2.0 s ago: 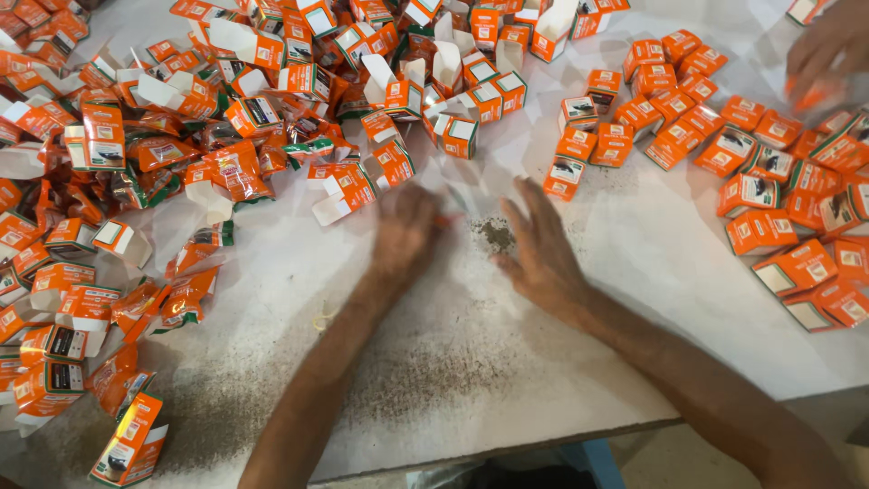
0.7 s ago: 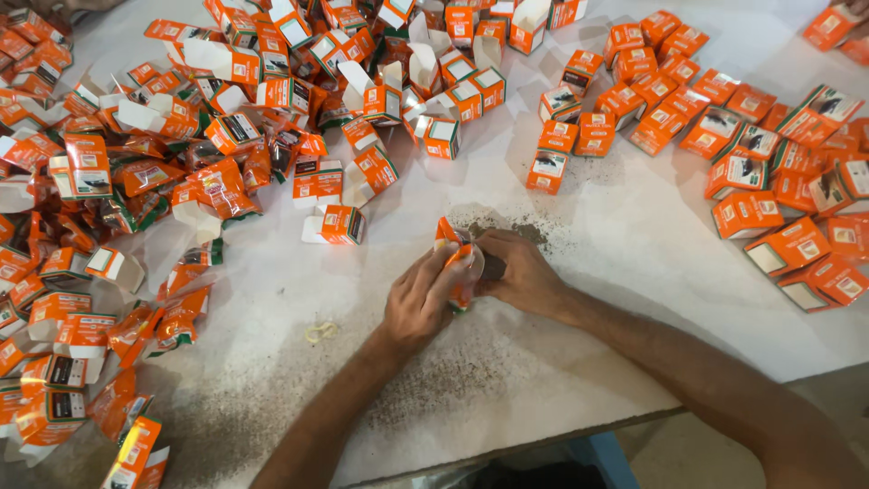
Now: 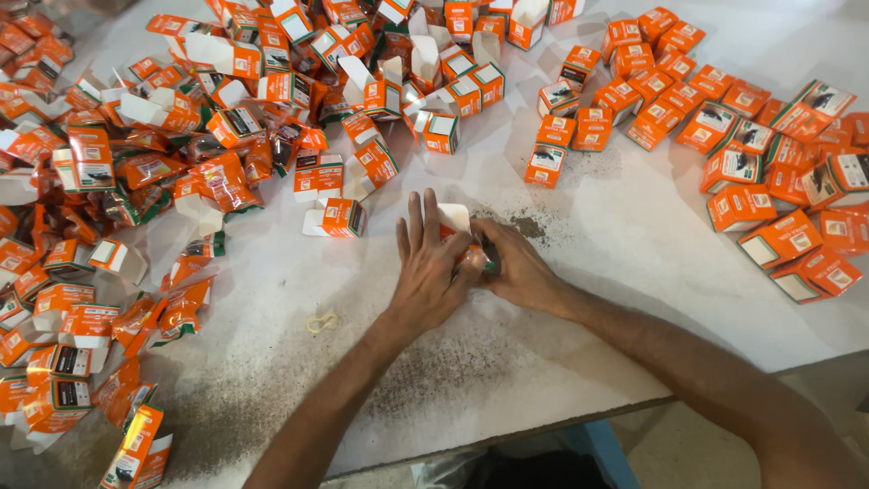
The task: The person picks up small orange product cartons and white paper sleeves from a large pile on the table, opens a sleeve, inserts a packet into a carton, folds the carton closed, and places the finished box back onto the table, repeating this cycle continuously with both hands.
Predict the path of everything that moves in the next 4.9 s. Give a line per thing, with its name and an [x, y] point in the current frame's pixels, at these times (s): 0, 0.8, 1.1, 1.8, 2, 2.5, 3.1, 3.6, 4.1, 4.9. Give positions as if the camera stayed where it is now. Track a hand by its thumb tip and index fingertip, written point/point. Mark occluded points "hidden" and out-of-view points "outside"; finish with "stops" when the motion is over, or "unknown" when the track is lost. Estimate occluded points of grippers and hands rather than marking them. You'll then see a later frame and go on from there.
orange carton: [458, 234] [457, 247] [457, 245] [453, 248] [454, 247] [470, 255] [468, 261] [545, 169] stops
orange carton: [338, 217] [338, 217] [338, 217] [338, 217] [338, 217] [338, 217] [338, 217] [378, 222] [437, 254] [448, 262]
orange foil packet: [227, 182] [227, 182] [227, 182] [227, 182] [227, 182] [227, 182] [227, 182] [227, 182] [242, 188] [445, 251]
left hand: [479, 261]/[468, 238] [461, 265]/[439, 233] [455, 242]/[449, 237] [442, 244]/[449, 240] [459, 244]/[455, 241] [458, 275]/[462, 253] [459, 290]/[458, 280] [404, 246]/[401, 221] [268, 210]/[237, 164] [457, 280]/[445, 249]
right hand: [468, 281]/[464, 229] [467, 279]/[469, 219] [471, 281]/[476, 221] [475, 272]/[458, 233] [473, 274]/[463, 243] [478, 273]/[487, 245] [464, 278]/[460, 226] [482, 228]/[502, 163] [457, 280]/[461, 236] [462, 287]/[453, 238]

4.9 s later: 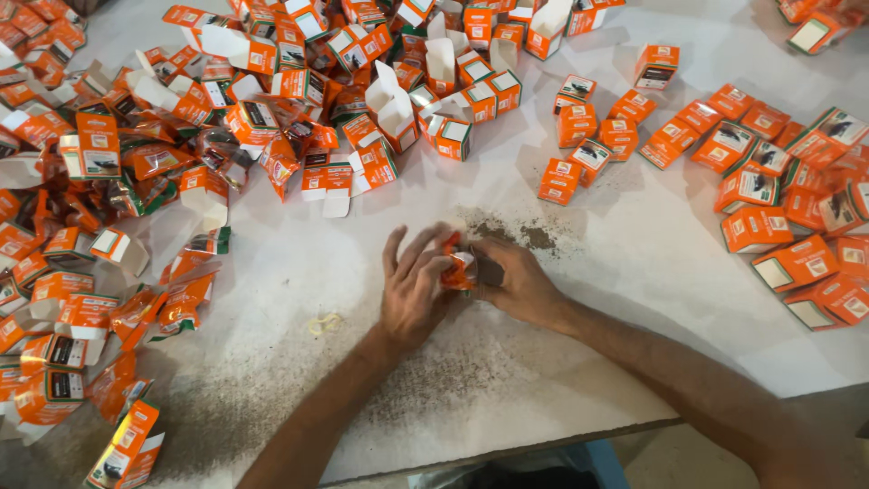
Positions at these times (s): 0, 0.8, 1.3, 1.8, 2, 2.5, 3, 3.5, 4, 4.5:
orange carton: [460, 270] [447, 265] [462, 268] [468, 270] [468, 274] [456, 270] [615, 145] stops
orange carton: [451, 136] [451, 136] [451, 136] [451, 136] [451, 136] [451, 136] [453, 126] [511, 205] [459, 264] [479, 270]
orange foil packet: [280, 162] [280, 162] [280, 162] [280, 162] [280, 162] [280, 162] [280, 162] [280, 162] [311, 224] [464, 251]
left hand: [464, 288]/[453, 256] [452, 262]/[456, 248] [451, 261]/[457, 246] [460, 294]/[459, 274] [457, 293]/[458, 280] [457, 300]/[459, 277] [439, 170]/[458, 128] [368, 163]/[346, 130] [315, 239]/[321, 224] [469, 283]/[471, 258]
right hand: [467, 295]/[461, 245] [470, 294]/[462, 256] [468, 291]/[469, 263] [469, 289]/[475, 255] [469, 289]/[468, 264] [462, 295]/[452, 254] [553, 195]/[567, 139] [516, 223]/[520, 187] [468, 289]/[470, 243] [475, 283]/[484, 260]

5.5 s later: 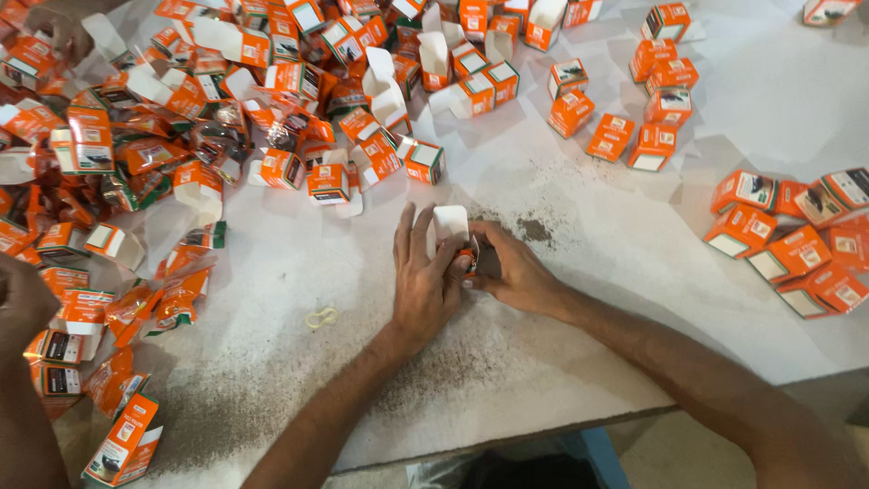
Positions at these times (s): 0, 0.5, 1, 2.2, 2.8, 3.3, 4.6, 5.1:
orange carton: [458, 244] [453, 251] [452, 254] [498, 204] [578, 139] stops
orange carton: [422, 162] [422, 162] [422, 162] [422, 162] [511, 198] [480, 233] [464, 244] [461, 244]
orange foil packet: hidden hidden hidden hidden hidden [293, 118] [467, 250] hidden
left hand: [460, 260]/[461, 237] [455, 251]/[455, 245] [437, 248]/[448, 251] [421, 239]/[426, 200] [364, 137]/[357, 104] [287, 133]/[270, 97] [456, 246]/[456, 229] [458, 243]/[463, 231]
right hand: [466, 284]/[465, 230] [465, 283]/[474, 226] [476, 282]/[458, 248] [507, 220]/[496, 204] [506, 226]/[524, 186] [483, 261]/[482, 222] [471, 282]/[467, 225] [470, 278]/[467, 242]

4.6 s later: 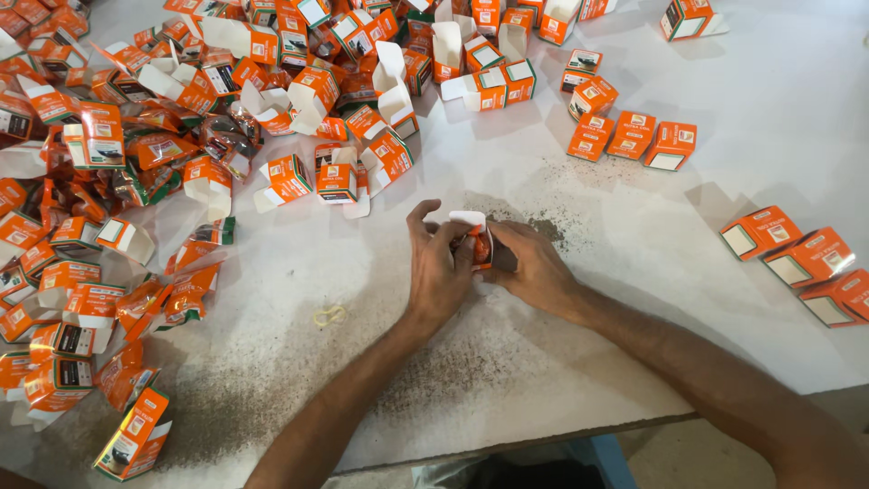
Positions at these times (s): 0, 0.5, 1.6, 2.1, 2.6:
orange carton: [474, 242] [471, 242] [482, 256] [559, 124] [559, 124]
orange carton: [388, 158] [388, 158] [388, 158] [390, 152] [493, 203]
left hand: [466, 243]/[466, 226] [467, 240]/[472, 228] [476, 271]/[474, 257] [407, 167]/[375, 130] [369, 86]/[378, 62]
right hand: [481, 280]/[477, 222] [480, 276]/[477, 239] [478, 273]/[486, 243] [510, 221]/[533, 171] [501, 239]/[510, 187]

